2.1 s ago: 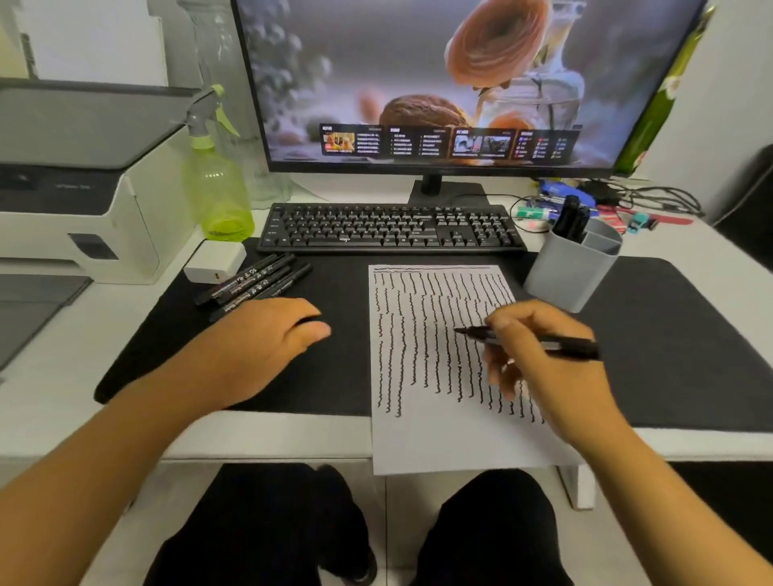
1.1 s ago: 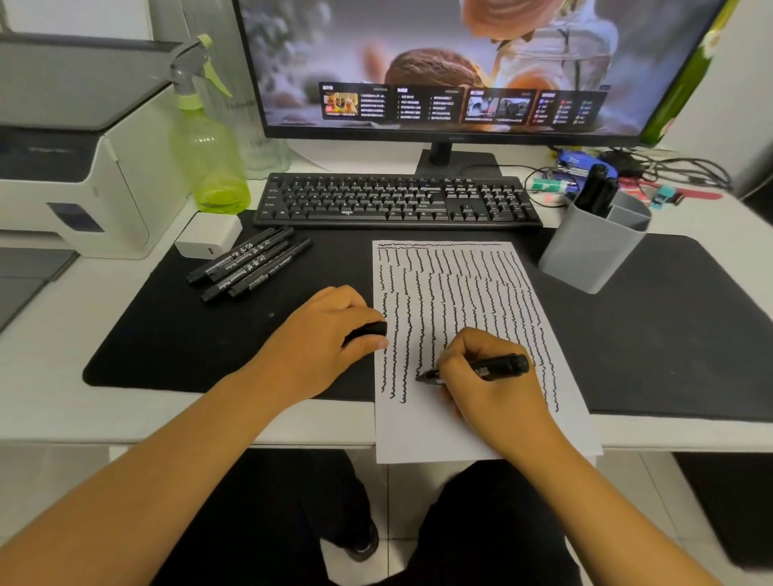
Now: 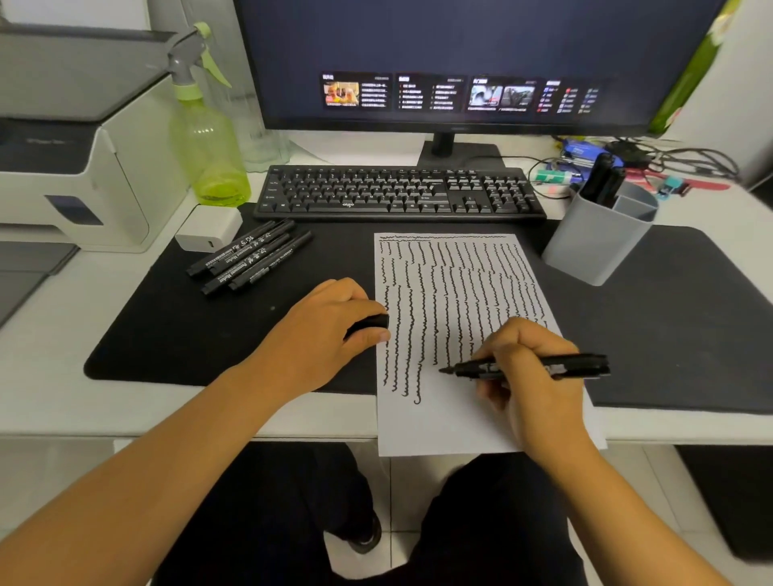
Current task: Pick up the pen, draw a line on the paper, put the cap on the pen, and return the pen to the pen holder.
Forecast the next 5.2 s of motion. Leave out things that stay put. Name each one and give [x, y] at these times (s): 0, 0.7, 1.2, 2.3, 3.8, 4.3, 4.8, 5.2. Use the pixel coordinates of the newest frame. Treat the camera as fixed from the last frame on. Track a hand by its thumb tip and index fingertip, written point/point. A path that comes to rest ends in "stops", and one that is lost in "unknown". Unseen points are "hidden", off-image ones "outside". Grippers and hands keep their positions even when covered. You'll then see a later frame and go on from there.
black marker pen: [527, 367] [539, 334] [526, 358] [707, 126] [616, 183] stops
black marker pen: [272, 260] [272, 260] [272, 260] [272, 260] [389, 284] [475, 302] [652, 277] [490, 338]
left hand: [388, 332]/[386, 304] [422, 326]/[423, 292] [454, 340]/[446, 347] [272, 282]/[252, 250] [382, 274]/[390, 277] [420, 310]/[416, 308] [320, 264]/[311, 290] [385, 313]/[382, 294]
right hand: [498, 347]/[482, 367] [513, 304]/[490, 323] [466, 333]/[478, 349] [720, 103]/[728, 103] [422, 315]/[402, 293] [456, 270]/[438, 303] [615, 243]/[592, 255] [462, 321]/[452, 338]

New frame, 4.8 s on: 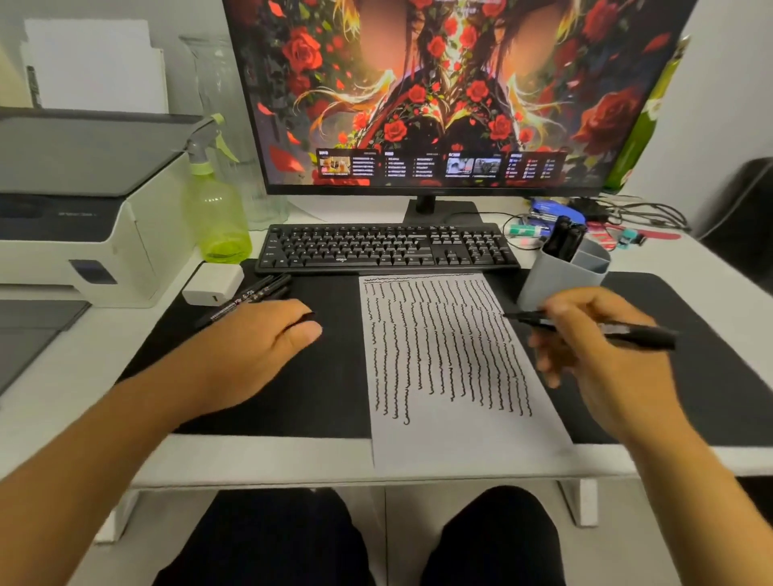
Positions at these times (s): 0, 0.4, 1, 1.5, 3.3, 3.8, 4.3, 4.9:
black marker pen: [592, 327] [471, 380] [471, 386] [472, 394] [492, 472] [446, 377] [647, 205] [599, 231]
left hand: [318, 319]/[309, 341] [376, 360]/[373, 342] [374, 360]/[373, 341] [376, 360]/[373, 339] [428, 458]/[437, 485] [407, 381]/[415, 367] [277, 303]/[263, 272] [248, 328]/[234, 305]
right hand: [564, 299]/[547, 308] [446, 365]/[437, 382] [447, 372]/[438, 391] [448, 384]/[441, 405] outside [465, 392]/[449, 353] [632, 201]/[635, 200] [583, 247]/[586, 262]

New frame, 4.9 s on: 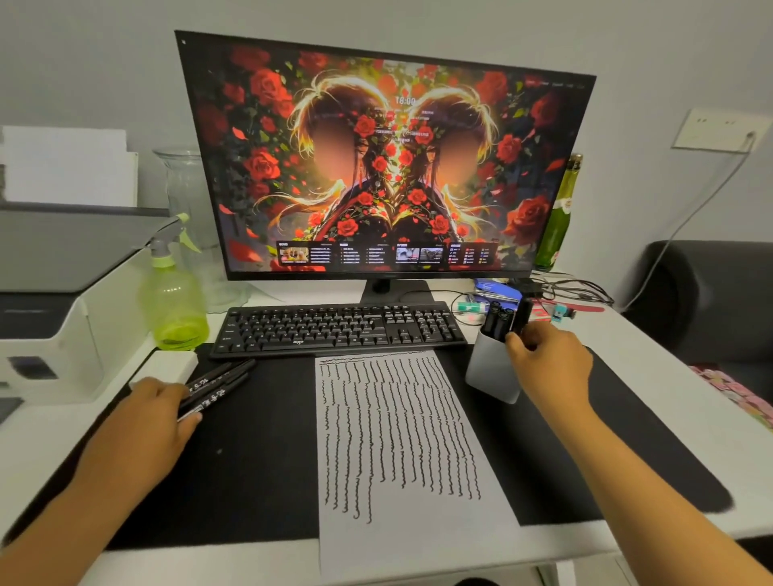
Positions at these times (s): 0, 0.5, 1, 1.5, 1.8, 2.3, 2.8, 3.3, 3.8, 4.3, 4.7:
black marker pen: [522, 317] [517, 333] stops
black marker pen: [215, 395] [214, 397] [291, 418] [357, 445] [393, 470] [448, 439] [429, 427] [412, 447] [405, 454] [404, 463] [406, 465]
white paper sheet with wavy lines: [397, 447] [397, 447] [397, 447] [397, 447] [397, 447] [397, 447] [383, 428] stops
left hand: [195, 421]/[183, 397] [223, 408]/[214, 401] [330, 422]/[338, 423] [341, 447]/[349, 445] [358, 470]/[339, 495] [316, 437]/[316, 423] [325, 430]/[327, 411] [319, 428]/[322, 406] stops
right hand: [512, 330]/[516, 342] [509, 341]/[527, 346] [335, 452]/[344, 407] [384, 415]/[375, 436] [375, 438]/[376, 467] [421, 420]/[417, 426] [402, 408]/[400, 420] [388, 427]/[389, 447] [381, 437]/[382, 456] [379, 450]/[375, 476] [379, 458]/[384, 486]

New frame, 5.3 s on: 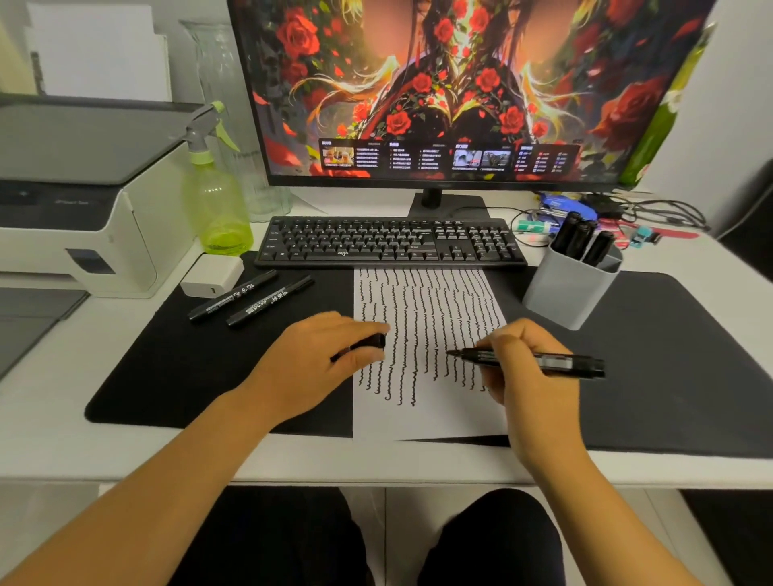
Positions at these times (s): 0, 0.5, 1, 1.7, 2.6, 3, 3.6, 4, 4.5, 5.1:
black marker pen: [529, 361] [471, 376] [498, 406] [650, 212] [625, 242] [612, 254] stops
black marker pen: [271, 301] [271, 301] [271, 301] hidden [277, 298] [307, 278] [411, 349] [428, 345] [706, 328] [474, 366]
left hand: [381, 347]/[387, 321] [418, 389]/[422, 364] [444, 407]/[432, 412] [331, 300]/[330, 247] [268, 319]/[259, 307] [294, 306]/[298, 303] [398, 367]/[407, 318] [384, 353]/[399, 338] [242, 332]/[241, 359] [371, 344]/[372, 325]
right hand: [495, 337]/[486, 358] [437, 355]/[435, 374] [440, 376]/[460, 404] [639, 229]/[638, 216] [621, 235]/[613, 285] [622, 261]/[609, 262] [397, 333]/[409, 364] [436, 354]/[414, 334] [680, 292]/[673, 310] [446, 346]/[446, 367]

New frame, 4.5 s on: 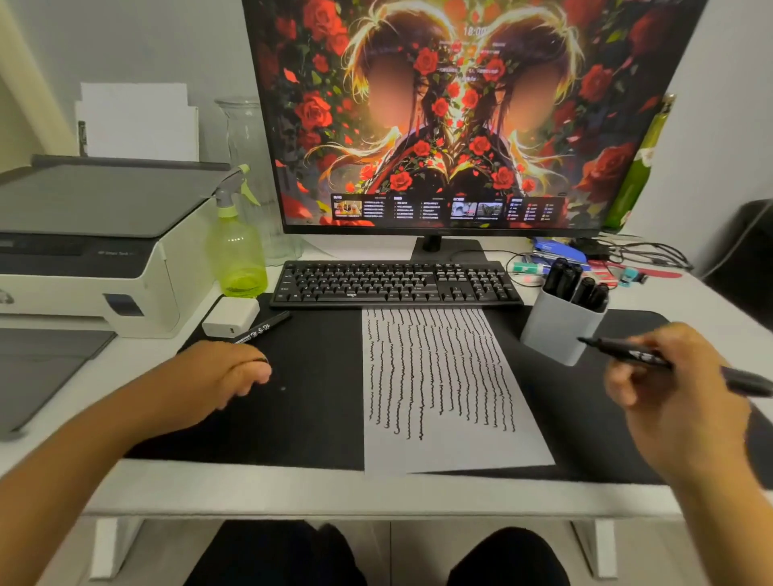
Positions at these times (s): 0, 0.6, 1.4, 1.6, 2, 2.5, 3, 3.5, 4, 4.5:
black marker pen: [676, 365] [477, 401] [478, 413] [479, 416] [521, 408] [502, 402] [490, 440] [505, 328] [665, 246] [620, 274]
left hand: [263, 371]/[263, 395] [380, 381]/[380, 363] [379, 380]/[379, 362] [380, 381]/[378, 361] [381, 378]/[379, 358] [426, 401]/[424, 386] [437, 434]/[441, 430] [397, 358]/[411, 287] [245, 365]/[234, 338] [244, 360]/[247, 333]
right hand: [652, 333]/[647, 349] [450, 383]/[451, 403] [451, 401]/[454, 426] [452, 404]/[456, 430] [499, 385]/[484, 403] [478, 377]/[460, 392] [442, 413]/[457, 438] [516, 349]/[499, 342] [654, 248]/[661, 242] [613, 277]/[607, 292]

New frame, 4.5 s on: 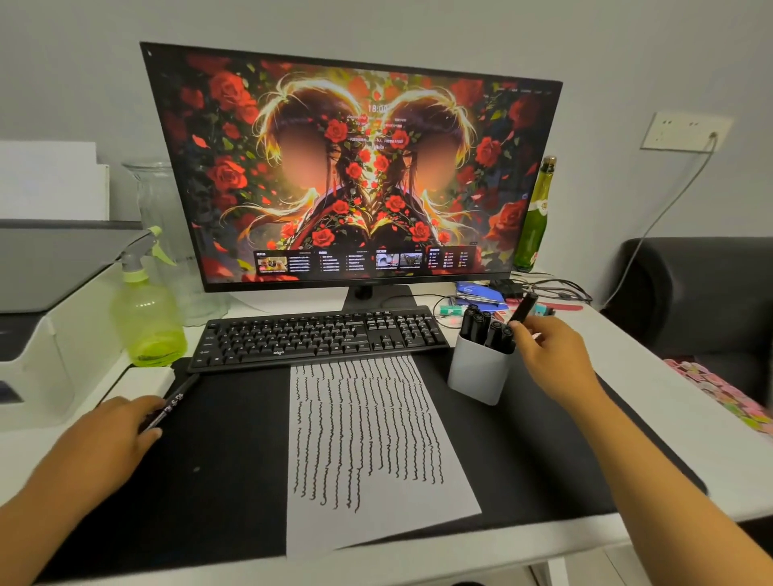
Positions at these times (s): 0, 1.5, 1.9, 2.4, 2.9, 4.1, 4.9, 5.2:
black marker pen: [519, 318] [500, 333] stops
black marker pen: [169, 404] [345, 454] [513, 402] [408, 468] [403, 469] [436, 463] [399, 493] [418, 492]
left hand: [152, 440]/[157, 407] [314, 462]/[318, 456] [192, 424]/[182, 458] [300, 453]/[299, 429] [302, 454]/[299, 428] [304, 446]/[303, 420] [364, 498]/[357, 489] [374, 490]/[372, 508]
right hand: [515, 320]/[512, 333] [349, 422]/[340, 455] [511, 369]/[503, 383] [388, 451]/[385, 467] [386, 455]/[384, 478] [425, 440]/[413, 456] [365, 462]/[384, 490] [365, 458]/[390, 486]

